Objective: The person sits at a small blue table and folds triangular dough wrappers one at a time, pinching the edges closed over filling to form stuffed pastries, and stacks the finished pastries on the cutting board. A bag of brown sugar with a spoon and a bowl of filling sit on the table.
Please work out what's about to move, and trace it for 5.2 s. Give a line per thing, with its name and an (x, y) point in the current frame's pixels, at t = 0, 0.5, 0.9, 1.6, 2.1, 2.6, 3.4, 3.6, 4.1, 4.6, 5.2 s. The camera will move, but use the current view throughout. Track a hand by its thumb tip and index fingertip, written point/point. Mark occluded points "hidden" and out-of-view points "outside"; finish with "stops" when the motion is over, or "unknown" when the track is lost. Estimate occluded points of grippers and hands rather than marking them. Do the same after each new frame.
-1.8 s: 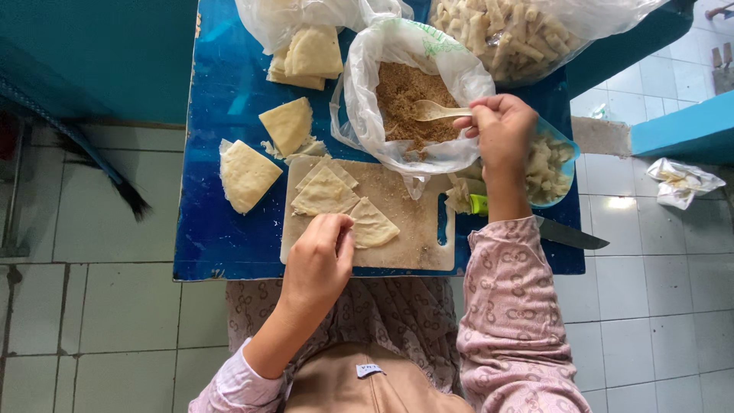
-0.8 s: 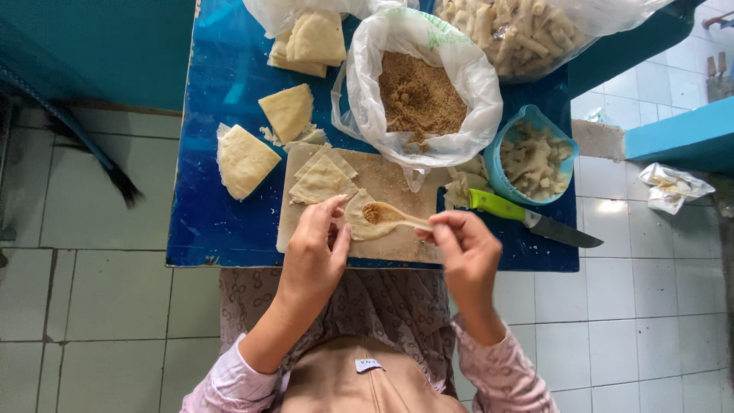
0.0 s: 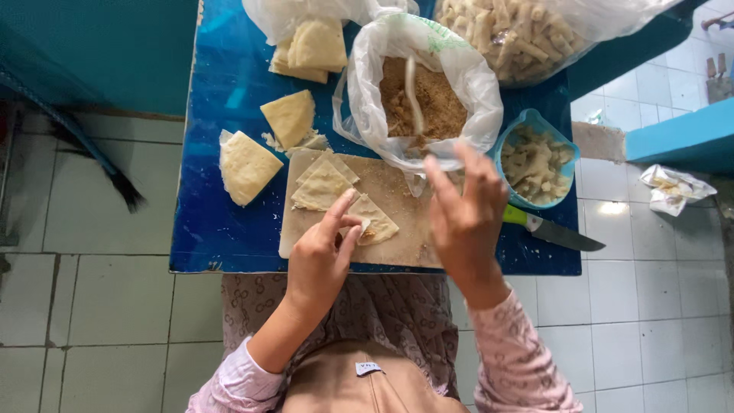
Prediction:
thin triangular dough wrapper: (373, 223) (365, 217) (363, 221) (369, 217) (365, 216) (365, 224) (362, 223) (369, 240) (365, 220) (360, 223) (353, 228)
left hand: (358, 229)/(349, 191) (359, 237)/(359, 231) (357, 235)/(357, 218) (362, 228)/(353, 222) (351, 241)/(352, 231) (357, 243)/(353, 238) (333, 246)/(347, 205) (292, 244)/(296, 199) (298, 190)/(282, 151) (315, 172)/(303, 151) (339, 233)/(355, 216)
right hand: (437, 196)/(433, 178) (385, 224)/(384, 216) (377, 241)/(373, 230) (375, 233)/(379, 228) (373, 239)/(373, 231) (370, 247)/(374, 236) (366, 237)/(367, 225) (375, 254)/(374, 237) (362, 224)/(372, 191) unknown

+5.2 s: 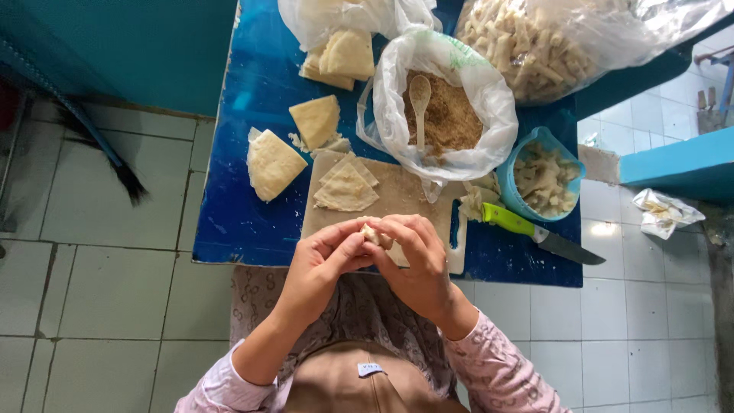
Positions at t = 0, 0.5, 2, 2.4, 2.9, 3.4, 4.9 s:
thin triangular dough wrapper: (370, 233) (383, 243) (375, 251) (374, 254) (369, 257) hidden hidden
left hand: (356, 237)/(371, 222) (363, 248)/(375, 230) (366, 258)/(366, 242) (368, 264)/(367, 249) (364, 265)/(367, 247) (325, 234)/(329, 223) (350, 220)/(335, 212)
right hand: (367, 244)/(376, 218) (393, 263)/(396, 233) (394, 250)/(389, 229) (376, 264)/(378, 250) (378, 269)/(380, 253) (500, 192)/(506, 190) (414, 138)/(425, 147)

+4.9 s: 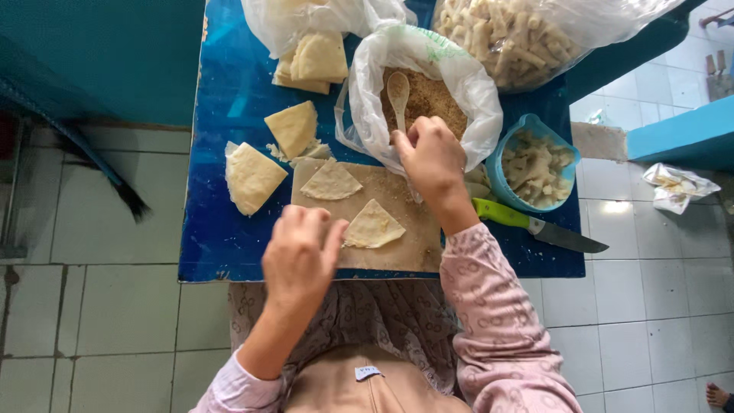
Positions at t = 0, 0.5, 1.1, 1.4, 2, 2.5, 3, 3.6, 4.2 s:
small cream plastic spoon: (399, 100) (444, 115) (422, 111) (428, 109) (445, 106) (443, 104) (448, 125) stops
left hand: (338, 222)/(322, 215) (355, 235)/(354, 228) (355, 233)/(353, 227) (350, 236)/(348, 209) (347, 232)/(344, 211) (346, 229)/(341, 211) stops
right hand: (400, 132)/(413, 140) (479, 120)/(474, 117) (452, 117)/(447, 112) (455, 119)/(451, 112) (488, 108)/(482, 108) (485, 105)/(478, 103) (486, 127)/(482, 127) stops

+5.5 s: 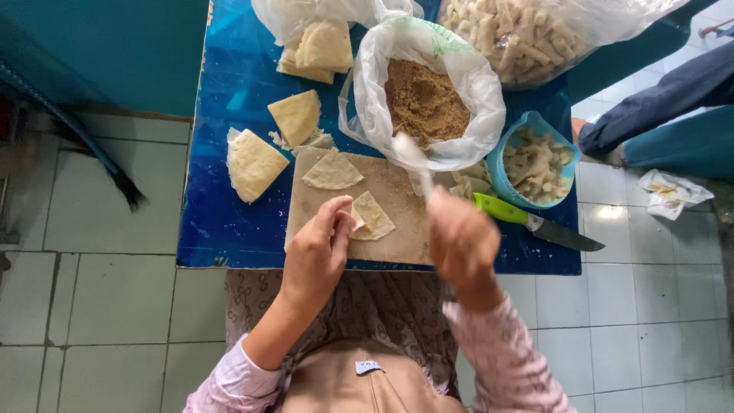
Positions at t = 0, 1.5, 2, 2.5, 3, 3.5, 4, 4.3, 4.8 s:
small cream plastic spoon: (415, 158) (428, 89) stops
thin triangular dough wrapper: (369, 219) (366, 217) (368, 213) (364, 212) (363, 211) (359, 226) (364, 225) (353, 224) (356, 219)
left hand: (352, 223)/(346, 200) (351, 244)/(357, 226) (361, 223)/(353, 216) (352, 227)/(348, 220) (348, 229)/(347, 219) (340, 254)/(344, 223) (340, 245)/(350, 200) (318, 241)/(336, 196) (255, 221)/(242, 175)
right hand: (427, 202)/(430, 190) (376, 246)/(375, 234) (372, 229)/(378, 228) (371, 227)/(375, 223) (364, 231)/(373, 220) (371, 252)/(371, 222) (358, 248)/(379, 203) (360, 238)/(361, 223) (361, 231)/(364, 193)

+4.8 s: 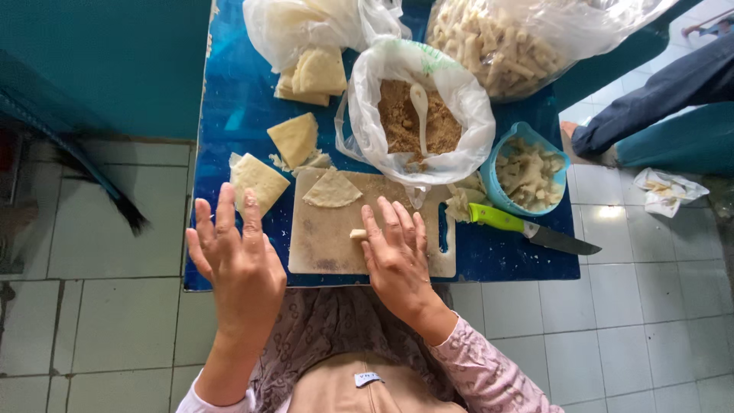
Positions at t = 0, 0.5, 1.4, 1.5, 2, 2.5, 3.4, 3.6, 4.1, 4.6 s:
small cream plastic spoon: (421, 109) (421, 109) (421, 109) (421, 109) (421, 109) (421, 109) (416, 103) (426, 108) (430, 131) (402, 188)
thin triangular dough wrapper: (359, 234) (367, 218) hidden hidden hidden hidden hidden hidden hidden hidden
thin triangular dough wrapper: (331, 190) (331, 190) (331, 190) (331, 190) (331, 190) (334, 190) (357, 226) stops
left hand: (260, 241)/(247, 197) (249, 216)/(213, 180) (238, 178)/(218, 150) (243, 175)/(228, 149) (271, 179)/(263, 159) (319, 196)/(306, 193) (342, 227)/(331, 218) (339, 229)/(333, 222) (337, 233)/(329, 223) (335, 231)/(330, 217)
right hand: (364, 246)/(366, 208) (376, 220)/(380, 212) (292, 136)/(304, 127) (296, 116)/(305, 116) (305, 117)/(299, 115) (358, 200)/(364, 195) (416, 120)/(428, 121) (440, 120)/(448, 120) (450, 125)/(451, 126) (437, 185)/(432, 184)

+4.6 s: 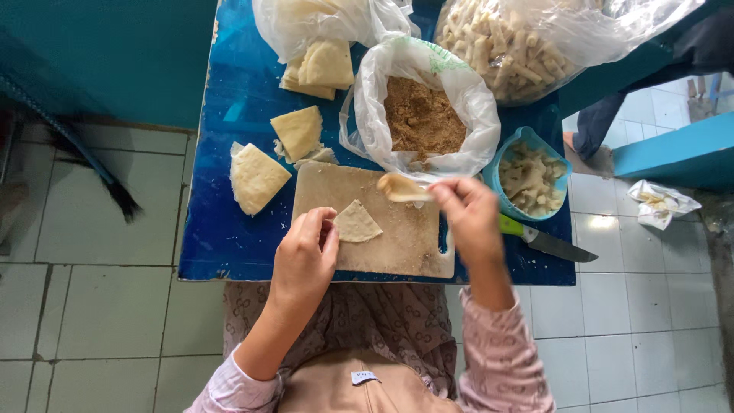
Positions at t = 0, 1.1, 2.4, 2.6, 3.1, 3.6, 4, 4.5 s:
small cream plastic spoon: (404, 189) (413, 115) stops
left hand: (335, 229)/(331, 215) (349, 226)/(344, 204) (350, 234)/(348, 211) (352, 235)/(352, 226) (340, 250)/(352, 230) (343, 248)/(352, 231) (351, 226)/(346, 224) (348, 234)/(345, 228)
right hand: (439, 189)/(433, 186) (429, 180)/(435, 158) (371, 235)/(368, 227) (371, 241)/(367, 230) (366, 241)/(364, 232) (365, 236)/(367, 233) (365, 234)/(369, 228) (362, 235)/(363, 230)

